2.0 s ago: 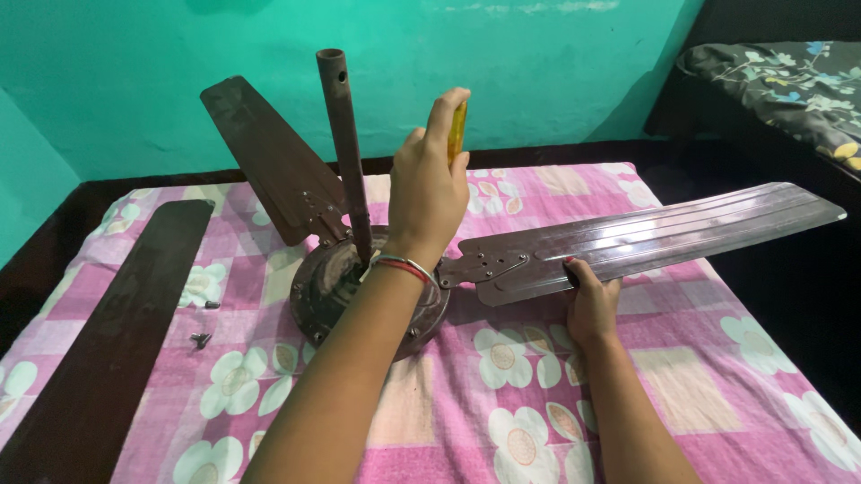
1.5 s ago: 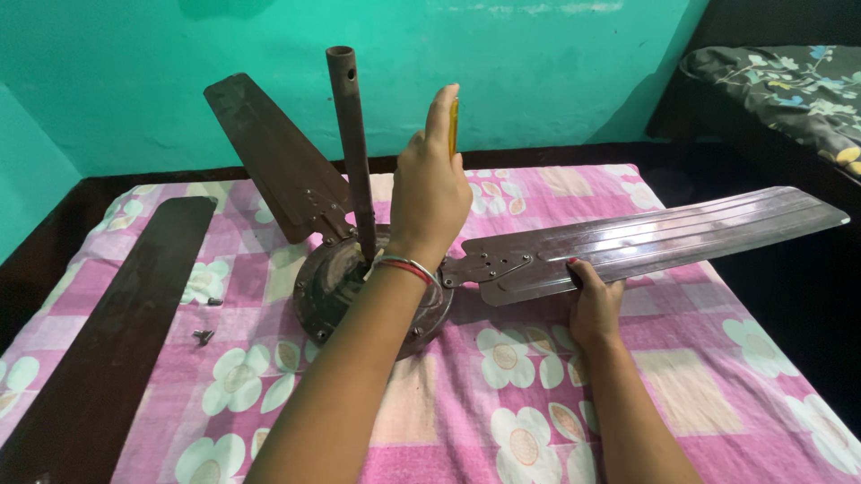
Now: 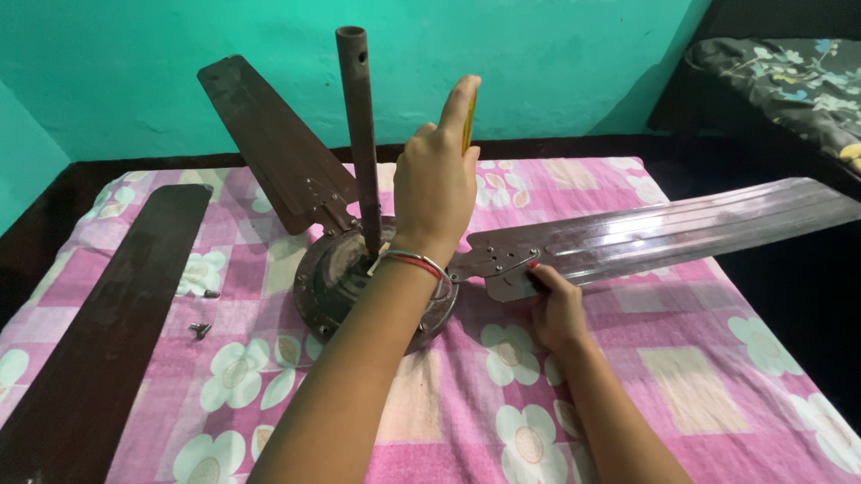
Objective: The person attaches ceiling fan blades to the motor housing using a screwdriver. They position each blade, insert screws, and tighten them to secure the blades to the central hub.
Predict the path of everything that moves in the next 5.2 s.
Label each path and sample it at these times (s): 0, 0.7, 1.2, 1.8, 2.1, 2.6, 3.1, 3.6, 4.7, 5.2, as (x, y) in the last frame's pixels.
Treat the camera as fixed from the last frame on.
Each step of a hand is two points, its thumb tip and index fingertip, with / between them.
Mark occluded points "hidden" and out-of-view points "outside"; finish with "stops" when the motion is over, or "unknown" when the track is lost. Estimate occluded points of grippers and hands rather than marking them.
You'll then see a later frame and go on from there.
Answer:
yellow-handled screwdriver: (468, 132) (472, 132) (493, 169) (475, 397) stops
glossy brown fan blade: (666, 235) (675, 233) (686, 232) (671, 229) (676, 231) (666, 239) (667, 243) (524, 270) stops
left hand: (477, 148)/(470, 73) (478, 151)/(475, 70) (507, 182)/(490, 95) (475, 341)/(461, 293) (467, 319)/(453, 269) (462, 315)/(449, 271) (463, 316)/(451, 273) (348, 296)/(327, 254) (204, 319)/(207, 316) (234, 314)/(219, 315)
right hand: (540, 283)/(533, 266) (539, 271)/(535, 267) (539, 257)/(519, 255) (555, 256)/(546, 252) (544, 262)/(536, 258) (543, 268)/(543, 263) (542, 266)/(528, 265) (452, 291)/(534, 241) (223, 295)/(217, 285) (238, 301)/(226, 291)

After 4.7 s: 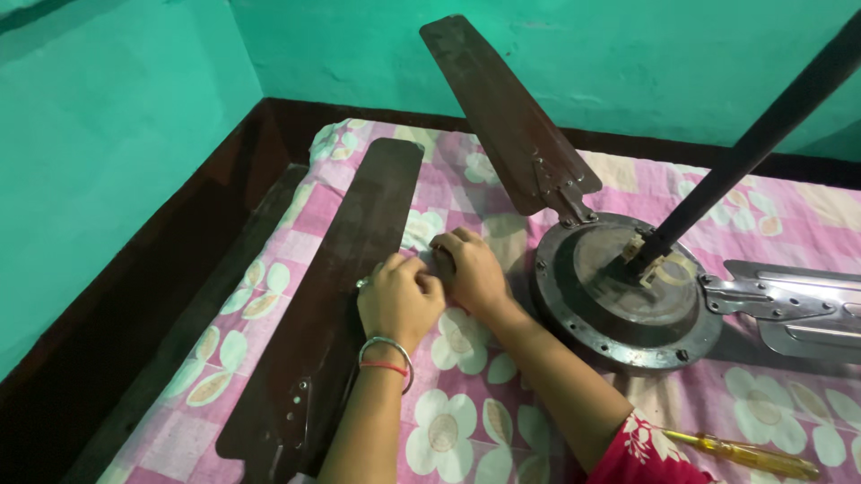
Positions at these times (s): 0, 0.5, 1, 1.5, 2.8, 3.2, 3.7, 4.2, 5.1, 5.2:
yellow-handled screwdriver: (720, 449) (720, 449) (720, 449) (723, 432) (730, 259) (819, 156) (813, 183) (822, 184) outside outside
glossy brown fan blade: (814, 313) (814, 313) (814, 313) (814, 313) outside outside outside stops
small dark screw: hidden hidden (651, 279) (719, 288) (703, 298) (702, 295) hidden hidden hidden hidden
left hand: (424, 273)/(424, 270) (449, 274)/(435, 272) (564, 326)/(546, 331) (691, 445)/(677, 413) (720, 293)/(718, 255) (849, 197)/(810, 165) (847, 212)/(799, 184) (850, 214)/(805, 187) outside outside
right hand: (437, 253)/(433, 242) (459, 263)/(449, 251) (654, 294)/(652, 274) (729, 295)/(729, 281) (705, 300)/(702, 279) (703, 299)/(700, 282) (702, 300)/(704, 285) (704, 299)/(705, 283) stops

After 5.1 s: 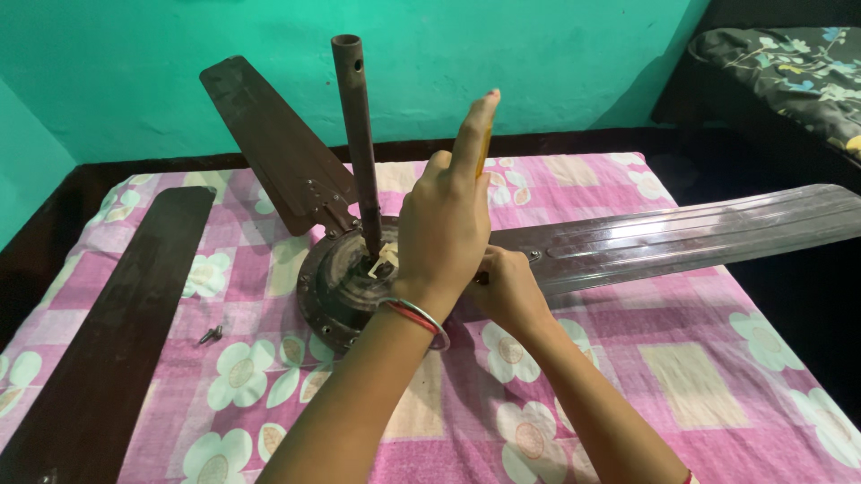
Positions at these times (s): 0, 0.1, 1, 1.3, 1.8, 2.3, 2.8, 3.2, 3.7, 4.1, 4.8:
left hand: (493, 170)/(484, 95) (488, 171)/(478, 94) (490, 165)/(483, 94) (481, 166)/(474, 97) (501, 163)/(496, 97) (486, 161)/(486, 84) (494, 156)/(494, 79) (494, 158)/(493, 86) (489, 160)/(497, 83) (498, 161)/(502, 96) (491, 162)/(487, 85)

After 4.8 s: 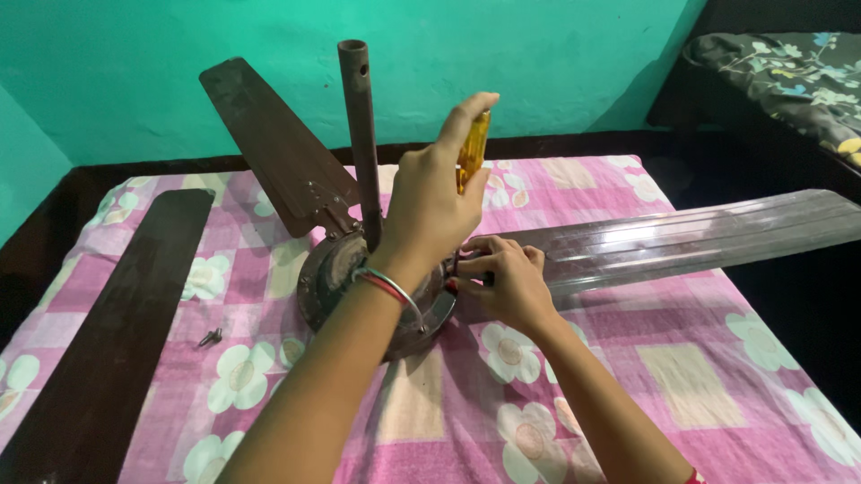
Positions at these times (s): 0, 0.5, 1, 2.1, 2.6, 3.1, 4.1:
yellow-handled screwdriver: (471, 159) (470, 155) (489, 153) (471, 156) (493, 157) (493, 159) (476, 152)
left hand: (494, 163)/(491, 86) (487, 165)/(491, 85) (499, 162)/(498, 94) (489, 161)/(492, 94) (511, 162)/(521, 88) (513, 168)/(524, 97) (497, 156)/(496, 90)

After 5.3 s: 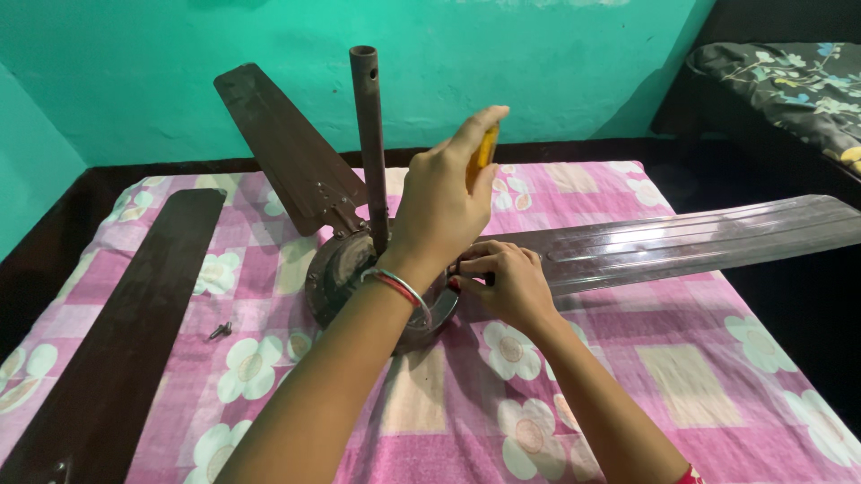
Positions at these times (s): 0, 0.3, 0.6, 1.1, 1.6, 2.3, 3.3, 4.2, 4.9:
left hand: (500, 162)/(506, 98) (501, 170)/(495, 111) (498, 163)/(503, 99) (499, 164)/(504, 96) (500, 169)/(508, 104) (500, 170)/(506, 104) (494, 178)/(499, 105) (504, 177)/(494, 112) (500, 165)/(496, 98)
right hand: (458, 284)/(453, 273) (457, 283)/(453, 272) (457, 284)/(453, 272) (456, 284)/(453, 273) (457, 282)/(453, 271) (460, 281)/(453, 270) (500, 250)/(509, 238) (546, 265)/(545, 259) (542, 265)/(543, 259)

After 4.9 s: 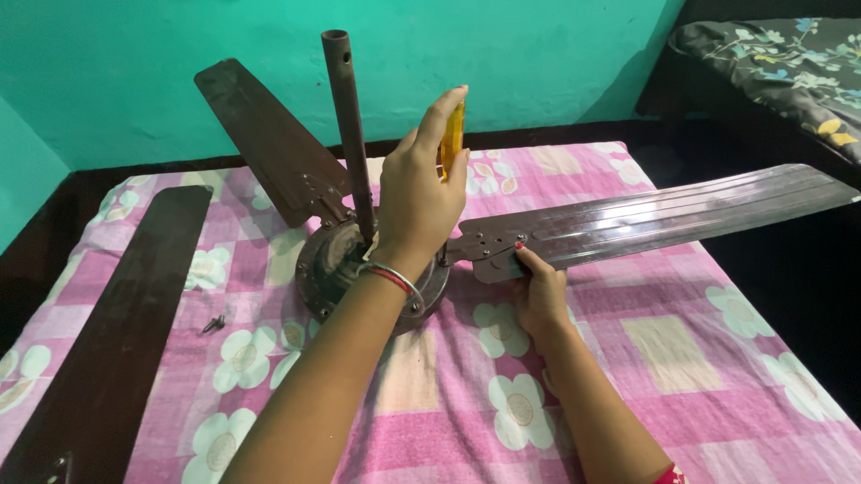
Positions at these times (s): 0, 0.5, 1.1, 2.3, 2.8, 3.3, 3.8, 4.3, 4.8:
right hand: (522, 247)/(523, 242) (517, 247)/(516, 244) (512, 246)/(515, 243) (510, 246)/(511, 240) (511, 245)/(515, 239) (510, 245)/(512, 239) (511, 247)/(512, 242) (510, 246)/(512, 240) (500, 249)/(501, 245)

